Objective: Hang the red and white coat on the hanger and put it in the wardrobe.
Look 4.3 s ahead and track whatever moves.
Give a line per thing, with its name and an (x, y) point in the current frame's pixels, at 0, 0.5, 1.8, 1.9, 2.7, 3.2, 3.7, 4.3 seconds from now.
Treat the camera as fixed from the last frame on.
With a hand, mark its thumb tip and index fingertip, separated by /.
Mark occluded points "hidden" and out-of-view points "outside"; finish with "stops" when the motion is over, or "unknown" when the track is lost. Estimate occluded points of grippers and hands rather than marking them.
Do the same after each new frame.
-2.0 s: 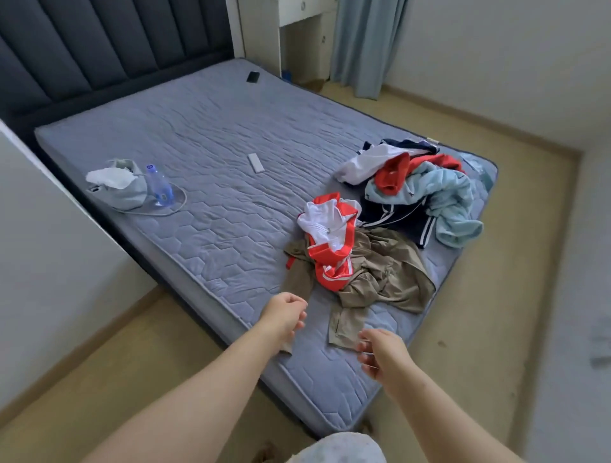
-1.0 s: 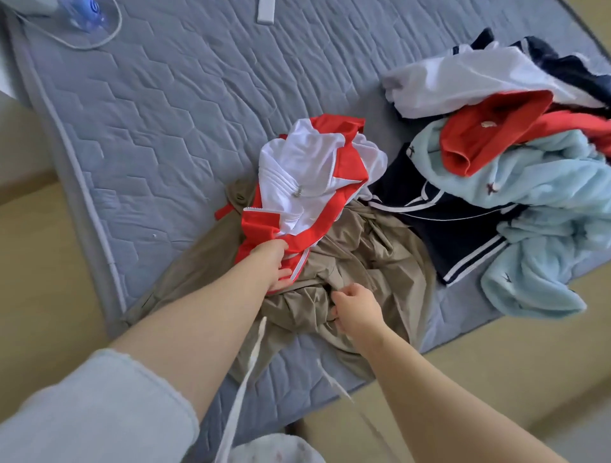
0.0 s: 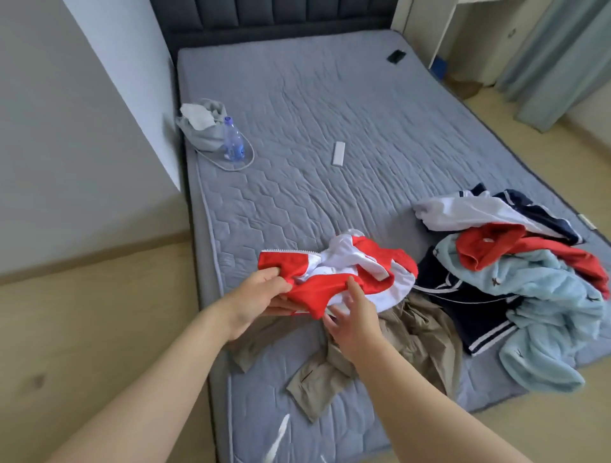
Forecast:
red and white coat: (344, 274) (284, 324) outside outside hidden hidden hidden hidden
left hand: (291, 286)/(302, 287) (176, 297)/(176, 304) outside outside unknown
right hand: (342, 278)/(338, 284) (279, 295)/(258, 279) outside outside unknown

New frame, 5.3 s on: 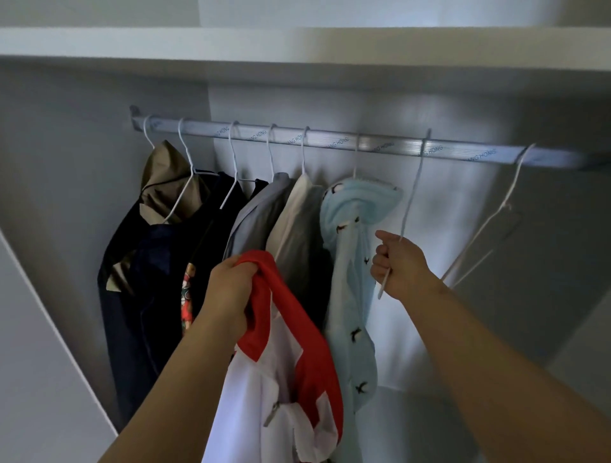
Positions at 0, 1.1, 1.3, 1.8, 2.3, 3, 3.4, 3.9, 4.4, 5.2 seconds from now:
red and white coat: (277, 372) outside outside outside outside outside outside outside outside outside
white wire hanger: (404, 221) outside outside outside outside outside outside outside outside (114, 444)
left hand: (254, 269)/(264, 262) (101, 427)/(103, 429) (89, 450)/(97, 451) outside outside outside outside outside outside outside
right hand: (381, 241)/(375, 233) outside outside outside outside outside outside outside outside outside

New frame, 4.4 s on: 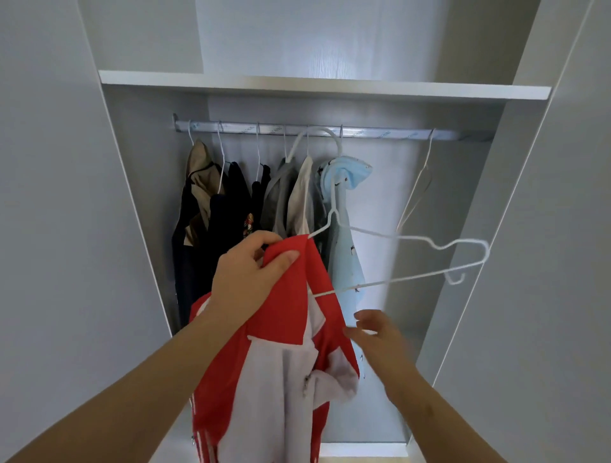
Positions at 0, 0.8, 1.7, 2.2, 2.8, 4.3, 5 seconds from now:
red and white coat: (272, 358) (286, 364) (298, 377) (285, 384) (294, 384) (328, 391) (442, 400)
white wire hanger: (339, 243) (281, 268) (256, 287) (252, 301) (282, 314) (376, 316) (484, 327)
left hand: (294, 248)/(290, 244) (238, 275)/(247, 277) (256, 268)/(262, 274) (261, 289)/(252, 288) (296, 306)/(291, 305) (283, 316)/(283, 306) (383, 307)/(410, 308)
right hand: (345, 324)/(348, 315) (386, 312)/(383, 306) (413, 291)/(385, 326) (370, 320)/(376, 312) (339, 304)/(340, 303) (383, 285)/(394, 322) (488, 314)/(495, 349)

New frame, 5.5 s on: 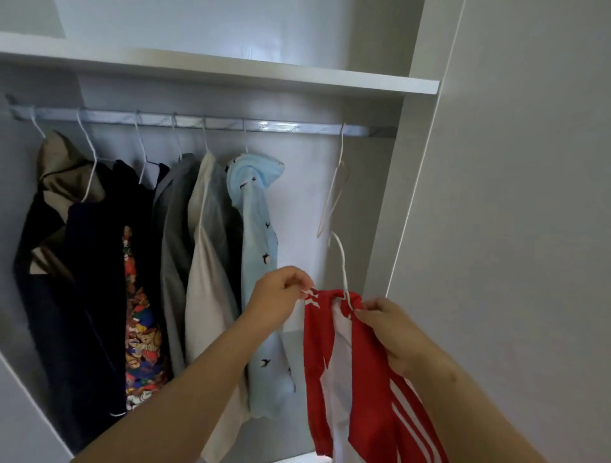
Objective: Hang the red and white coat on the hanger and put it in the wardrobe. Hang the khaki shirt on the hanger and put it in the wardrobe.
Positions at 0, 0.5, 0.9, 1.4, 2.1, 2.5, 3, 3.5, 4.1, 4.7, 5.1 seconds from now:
red and white coat: (358, 382) (287, 257) (279, 219) (282, 228) (290, 310) (290, 310) (290, 310) hidden hidden hidden hidden
white wire hanger: (347, 301) (282, 178) (277, 132) (274, 147) (277, 150) (277, 150) hidden hidden hidden hidden hidden
left hand: (294, 287)/(311, 287) (251, 197)/(262, 200) (242, 191)/(254, 193) (252, 193)/(258, 190) (251, 217)/(251, 209) (251, 317)/(255, 314) outside unknown
right hand: (353, 311)/(353, 314) (290, 200)/(291, 201) (289, 150)/(287, 148) (283, 179)/(284, 172) (278, 222)/(274, 223) (283, 323)/(278, 324) outside unknown

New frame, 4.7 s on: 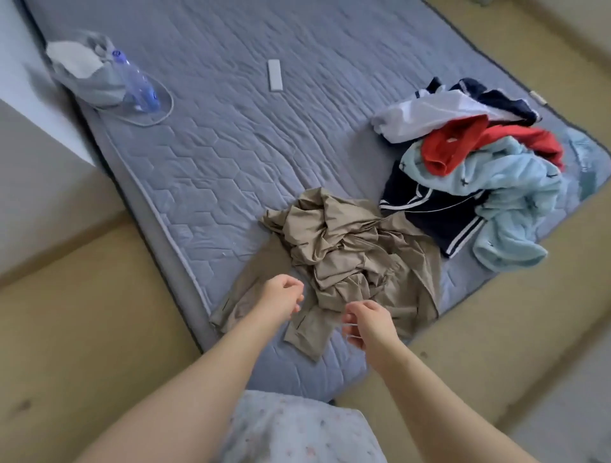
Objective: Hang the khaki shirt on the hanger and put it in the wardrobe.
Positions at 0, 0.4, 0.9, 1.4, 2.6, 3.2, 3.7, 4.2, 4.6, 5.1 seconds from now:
khaki shirt: (344, 260) (344, 260) (343, 256) (346, 250) outside hidden hidden hidden outside hidden
left hand: (296, 284)/(301, 287) (345, 267)/(351, 267) (336, 278)/(326, 260) (297, 234)/(304, 229) unknown
right hand: (350, 314)/(351, 312) (369, 287)/(367, 287) (360, 262)/(371, 245) (347, 224)/(343, 237) unknown

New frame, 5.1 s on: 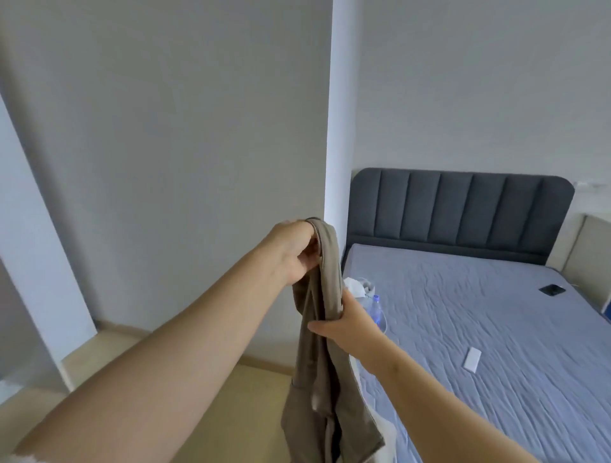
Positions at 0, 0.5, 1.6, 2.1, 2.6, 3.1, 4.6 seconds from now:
khaki shirt: (329, 358) (247, 347) outside outside outside outside outside
left hand: (312, 240)/(321, 227) (232, 283)/(200, 241) outside outside outside outside outside
right hand: (309, 321)/(316, 296) (244, 269)/(239, 271) outside outside outside outside outside

